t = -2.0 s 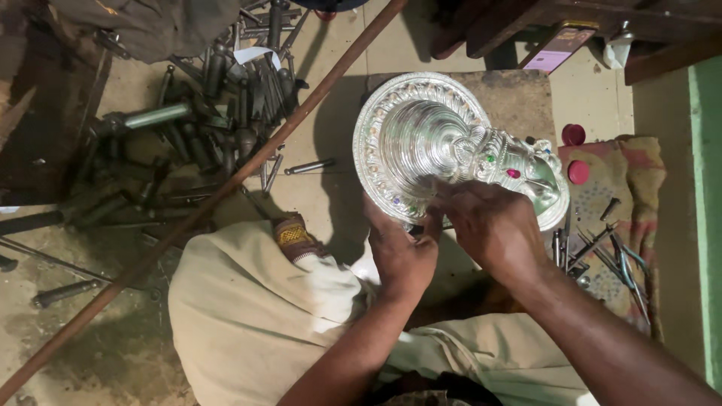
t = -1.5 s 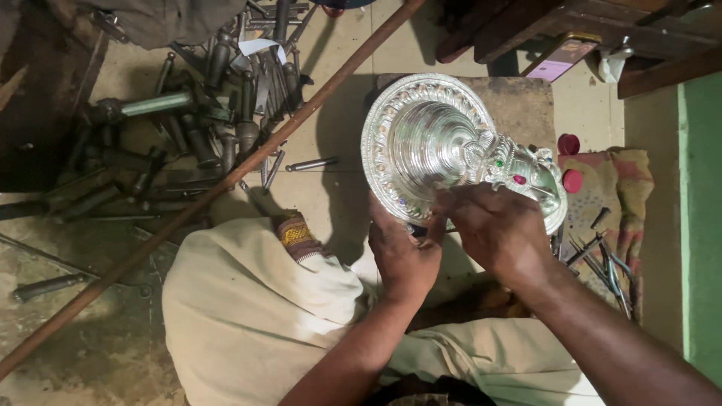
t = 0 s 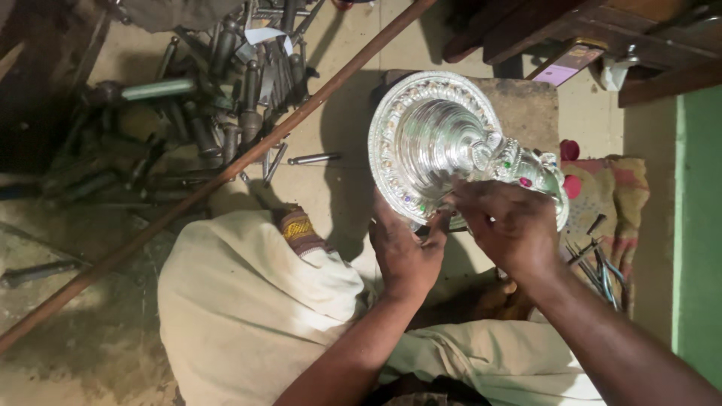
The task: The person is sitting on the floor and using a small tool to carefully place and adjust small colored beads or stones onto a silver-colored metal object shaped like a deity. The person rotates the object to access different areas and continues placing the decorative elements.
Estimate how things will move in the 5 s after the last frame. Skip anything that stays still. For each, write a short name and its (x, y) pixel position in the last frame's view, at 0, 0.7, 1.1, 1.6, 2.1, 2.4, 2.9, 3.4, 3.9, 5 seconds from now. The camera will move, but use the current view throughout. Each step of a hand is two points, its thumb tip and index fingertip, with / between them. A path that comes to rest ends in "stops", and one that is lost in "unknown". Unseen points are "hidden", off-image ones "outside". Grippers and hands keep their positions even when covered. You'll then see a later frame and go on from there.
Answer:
silver deity face mask: (465, 158) (471, 154) (470, 152) (472, 151) (475, 154) (474, 152) (474, 150) (473, 154) (474, 160) (499, 171)
short steel punch: hidden (458, 195) (459, 195) (459, 195) (459, 195) (455, 200) (456, 198) (457, 197) (595, 222) (523, 234)
left hand: (446, 213)/(377, 181) (441, 214)/(384, 185) (440, 211)/(383, 185) (442, 215)/(390, 183) (444, 213)/(393, 185) (443, 212)/(393, 183) (441, 213)/(391, 184) (440, 214)/(392, 185) (429, 213)/(358, 171) (474, 231)/(433, 145)
right hand: (459, 198)/(457, 194) (465, 194)/(476, 178) (459, 190)/(461, 181) (458, 196)/(466, 182) (473, 191)/(482, 182) (468, 191)/(478, 181) (462, 194)/(467, 180) (470, 190)/(480, 178) (619, 232)/(621, 229) (515, 227)/(526, 213)

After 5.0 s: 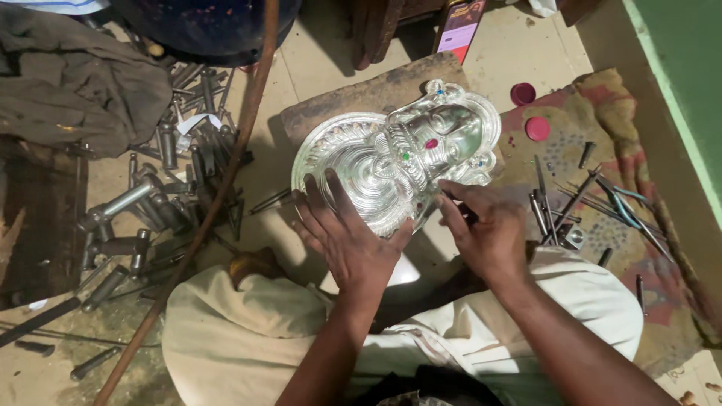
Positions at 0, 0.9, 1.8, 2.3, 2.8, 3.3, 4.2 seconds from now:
short steel punch: (453, 203) hidden hidden (452, 197) (432, 214) (433, 215) (417, 223)
left hand: (414, 220)/(328, 173) (410, 232)/(330, 181) (409, 227)/(330, 183) (418, 233)/(363, 189) (413, 233)/(410, 219) (411, 228)/(408, 214) (403, 235)/(408, 214)
right hand: (443, 201)/(448, 183) (420, 213)/(395, 192) (417, 205)/(413, 187) (465, 198)/(468, 183) (441, 218)/(450, 206) (441, 226)/(452, 217) (423, 237)/(431, 229)

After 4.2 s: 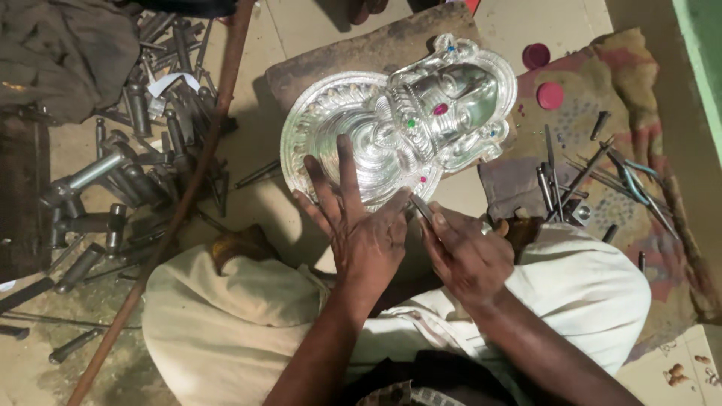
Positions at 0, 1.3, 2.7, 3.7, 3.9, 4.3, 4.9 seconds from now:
silver deity face mask: (397, 129) (402, 124) (402, 118) (386, 124) (380, 129) (379, 129) (375, 126)
short steel punch: (422, 208) (435, 196) (428, 196) (415, 195) (406, 198) (419, 173) hidden
left hand: (405, 218)/(411, 195) (413, 208)/(411, 191) (411, 207)/(411, 189) (409, 204)/(389, 171) (410, 199)/(375, 171) (426, 205)/(354, 160) (413, 200)/(342, 155)
right hand: (428, 222)/(437, 215) (445, 209)/(462, 203) (430, 210)/(449, 214) (423, 205)/(423, 198) (418, 207)/(416, 200) (426, 172)/(429, 165) (433, 185)/(397, 176)

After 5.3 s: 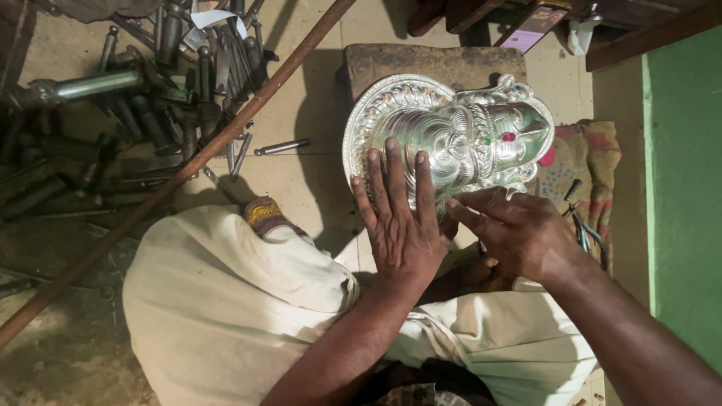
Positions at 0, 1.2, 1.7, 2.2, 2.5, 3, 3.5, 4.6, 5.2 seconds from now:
silver deity face mask: (450, 143) (452, 144) (454, 143) (454, 143) (453, 141) (474, 146) (481, 147) (492, 143) (485, 141)
short steel punch: hidden (464, 199) hidden hidden hidden (490, 200) hidden (496, 214) (488, 221)
left hand: (435, 212)/(418, 154) (458, 206)/(419, 154) (437, 207)/(419, 155) (435, 201)/(418, 153) (432, 200)/(419, 152) (464, 208)/(425, 156) (461, 216)/(425, 156) (459, 222)/(466, 208) (453, 221)/(469, 208)
right hand: (478, 228)/(453, 202) (475, 192)/(481, 175) (472, 202)/(455, 182) (473, 226)/(450, 204) (474, 227)/(453, 204) (505, 200)/(512, 186) (497, 199)/(506, 180) (502, 225)/(518, 222) (482, 234)/(501, 240)

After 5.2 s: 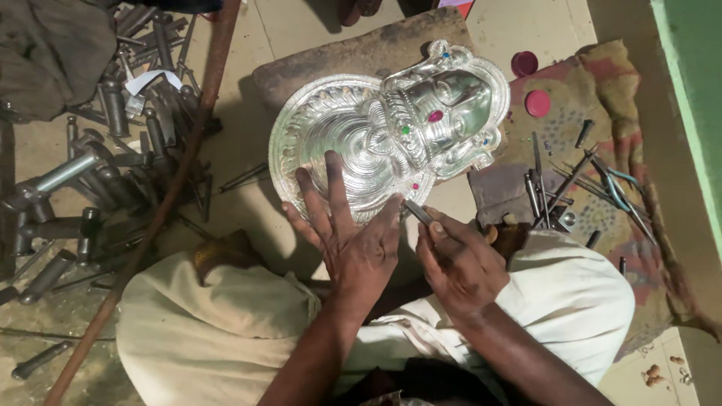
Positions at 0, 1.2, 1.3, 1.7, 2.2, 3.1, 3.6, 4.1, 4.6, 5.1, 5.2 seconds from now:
silver deity face mask: (389, 133) (398, 158) (398, 158) (398, 158) (398, 158) (398, 158) (398, 158) (398, 158) (398, 158) (399, 168) (399, 168)
short steel punch: (419, 213) (495, 203) (489, 205) (460, 227) (455, 228) (437, 234) (426, 246) (423, 250) stops
left hand: (395, 221)/(404, 204) (310, 212)/(259, 183) (322, 226)/(275, 190) (377, 260)/(383, 238) (370, 263)/(382, 241) (393, 252)/(391, 223) (418, 238)/(412, 211) (408, 260)/(400, 225) (383, 253)/(395, 229) (374, 250)/(394, 231) (386, 249)/(392, 234)
right hand: (419, 228)/(435, 230) (515, 202)/(512, 187) (507, 210)/(505, 195) (444, 231)/(436, 224) (441, 232)/(434, 227) (430, 241)/(432, 227) (423, 250)/(423, 236) (427, 248)/(433, 236) (464, 229)/(460, 218) (555, 217)/(559, 216) (546, 214)/(553, 208)

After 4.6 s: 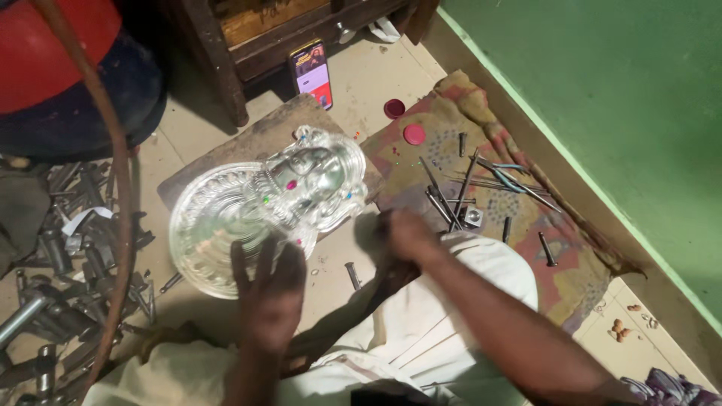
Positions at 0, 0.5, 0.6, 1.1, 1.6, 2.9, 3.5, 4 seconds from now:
silver deity face mask: (267, 205) (270, 203) (270, 203) (257, 202) (255, 201) (245, 207) stops
thin flat metal file: (430, 178) (430, 178) (430, 178) (414, 175) (299, 252) (297, 245) (303, 246) (372, 222)
left hand: (294, 276)/(296, 253) (284, 276)/(292, 253) (294, 271)/(291, 256) (286, 271)/(281, 251) (287, 263)/(283, 248) (285, 262)/(276, 254) (283, 266)/(275, 251) (283, 270)/(275, 253)
right hand: (384, 234)/(379, 226) (461, 195)/(466, 193) (455, 196)/(459, 188) (428, 209)/(423, 187) (325, 275)/(305, 259) (347, 264)/(310, 251) (343, 261)/(311, 252) (379, 236)/(372, 211)

